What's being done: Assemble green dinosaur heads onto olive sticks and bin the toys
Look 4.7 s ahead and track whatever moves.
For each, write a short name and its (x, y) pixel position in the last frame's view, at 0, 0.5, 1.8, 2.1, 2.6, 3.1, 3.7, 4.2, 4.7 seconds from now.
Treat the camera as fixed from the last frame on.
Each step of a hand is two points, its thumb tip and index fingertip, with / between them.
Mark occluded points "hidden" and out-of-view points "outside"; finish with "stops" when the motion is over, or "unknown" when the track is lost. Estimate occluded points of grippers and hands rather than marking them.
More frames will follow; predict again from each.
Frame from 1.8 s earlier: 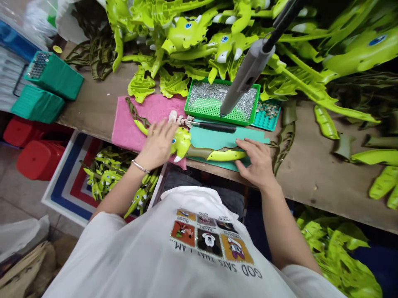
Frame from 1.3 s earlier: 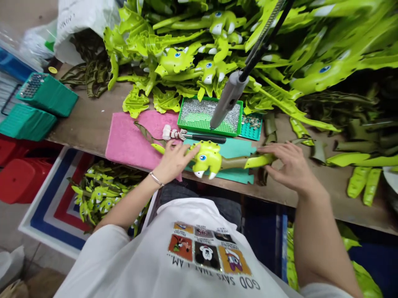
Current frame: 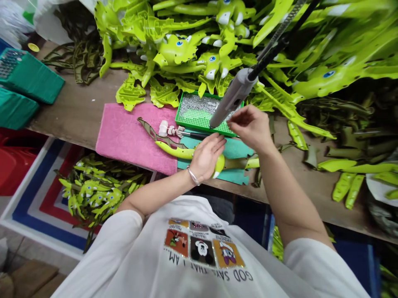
left hand: (217, 139)/(220, 134) (202, 152)/(210, 150) (183, 163)/(183, 155) (169, 160)/(162, 157) (159, 156)/(154, 153) (154, 152)/(151, 148) (161, 150)/(158, 148) (157, 148)/(153, 145) (162, 145)/(162, 139)
right hand: (226, 124)/(230, 121) (216, 150)/(222, 148) (190, 158)/(189, 158) (186, 150)/(183, 150) (226, 129)/(224, 124) unknown

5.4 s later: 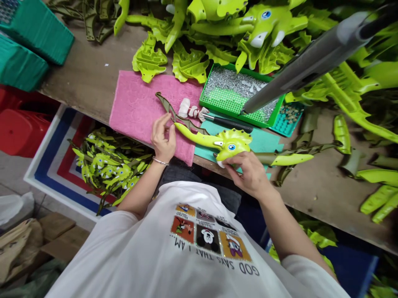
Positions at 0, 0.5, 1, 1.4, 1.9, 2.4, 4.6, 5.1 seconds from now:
green dinosaur toy bow with olive stick: (234, 147) (233, 149) (230, 145) (227, 142) (227, 142) (227, 144) hidden (227, 149)
grey hanging electric screwdriver: (305, 65) (305, 65) (244, 64) (207, 92) (189, 91) (230, 90) (291, 136) (317, 136)
left hand: (177, 125)/(170, 116) (199, 134)/(183, 126) unknown
right hand: (226, 164)/(224, 164) (254, 116)/(287, 89) (190, 98)/(202, 83) (174, 103)/(180, 95) (157, 110)/(168, 112) (181, 103)/(189, 99) (234, 130)/(241, 126) unknown

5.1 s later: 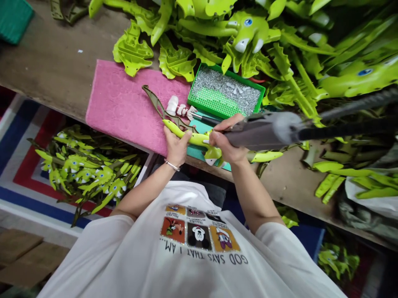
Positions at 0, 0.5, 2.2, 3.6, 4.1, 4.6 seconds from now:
green dinosaur toy bow with olive stick: (215, 148) (221, 146) (214, 139) (204, 139) stops
grey hanging electric screwdriver: (295, 136) (311, 136) (263, 160) hidden (298, 161) (261, 154)
left hand: (193, 130)/(175, 124) (194, 129)/(175, 122) (208, 157)/(204, 154) (209, 157)/(214, 124) (210, 156)/(212, 125) (210, 153)/(213, 125)

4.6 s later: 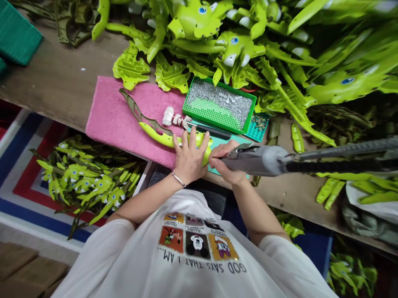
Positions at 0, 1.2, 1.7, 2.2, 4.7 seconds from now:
green dinosaur toy bow with olive stick: (200, 147) (168, 139) (168, 140) (167, 138) (165, 137)
grey hanging electric screwdriver: (252, 161) (274, 88) (275, 145) (246, 133) (241, 147)
left hand: (205, 160)/(207, 133) (204, 156)/(197, 136) (205, 156)/(198, 138) (202, 154)/(198, 140) (197, 153)/(196, 139)
right hand: (208, 159)/(215, 156) (244, 83)/(249, 87) (226, 141)/(233, 134) (207, 144)/(212, 137) (202, 155)/(205, 148)

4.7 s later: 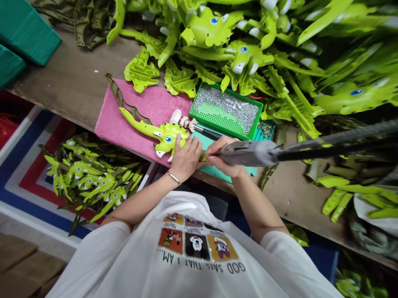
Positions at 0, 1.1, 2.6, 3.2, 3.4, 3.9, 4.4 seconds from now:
green dinosaur toy bow with olive stick: (171, 139) (164, 136) (165, 137) (164, 140) (151, 158) (139, 168) (148, 169)
grey hanging electric screwdriver: (248, 154) (328, 106) (299, 128) (283, 113) (286, 111) (239, 120) (239, 120)
cloth-wrapped hammer with black handle: (201, 128) (201, 128) (201, 128) (201, 128) (201, 128) (197, 130) (194, 141)
left hand: (202, 157)/(201, 143) (211, 161)/(205, 141) (208, 167)/(207, 139) (142, 130)/(158, 116) (120, 149)/(133, 136) (134, 184)/(119, 163) (143, 185)/(139, 165)
right hand: (208, 159)/(211, 153) (271, 105)/(274, 103) (251, 129)/(258, 122) (238, 118)/(253, 113) (243, 118)/(268, 101) (197, 135)/(196, 128) (186, 148)/(182, 130)

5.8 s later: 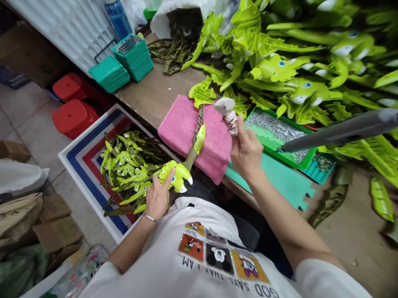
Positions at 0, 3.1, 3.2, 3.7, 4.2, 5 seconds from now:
green dinosaur toy bow with olive stick: (176, 175) hidden (183, 164) (192, 170) (192, 170) (167, 169)
cloth-wrapped hammer with black handle: (235, 130) (257, 157) (254, 154) (241, 154) (225, 164) hidden
right hand: (231, 137)/(231, 119) (242, 159)/(240, 153) (248, 153)/(247, 147) (236, 159)/(229, 145) (222, 168)/(207, 155) unknown

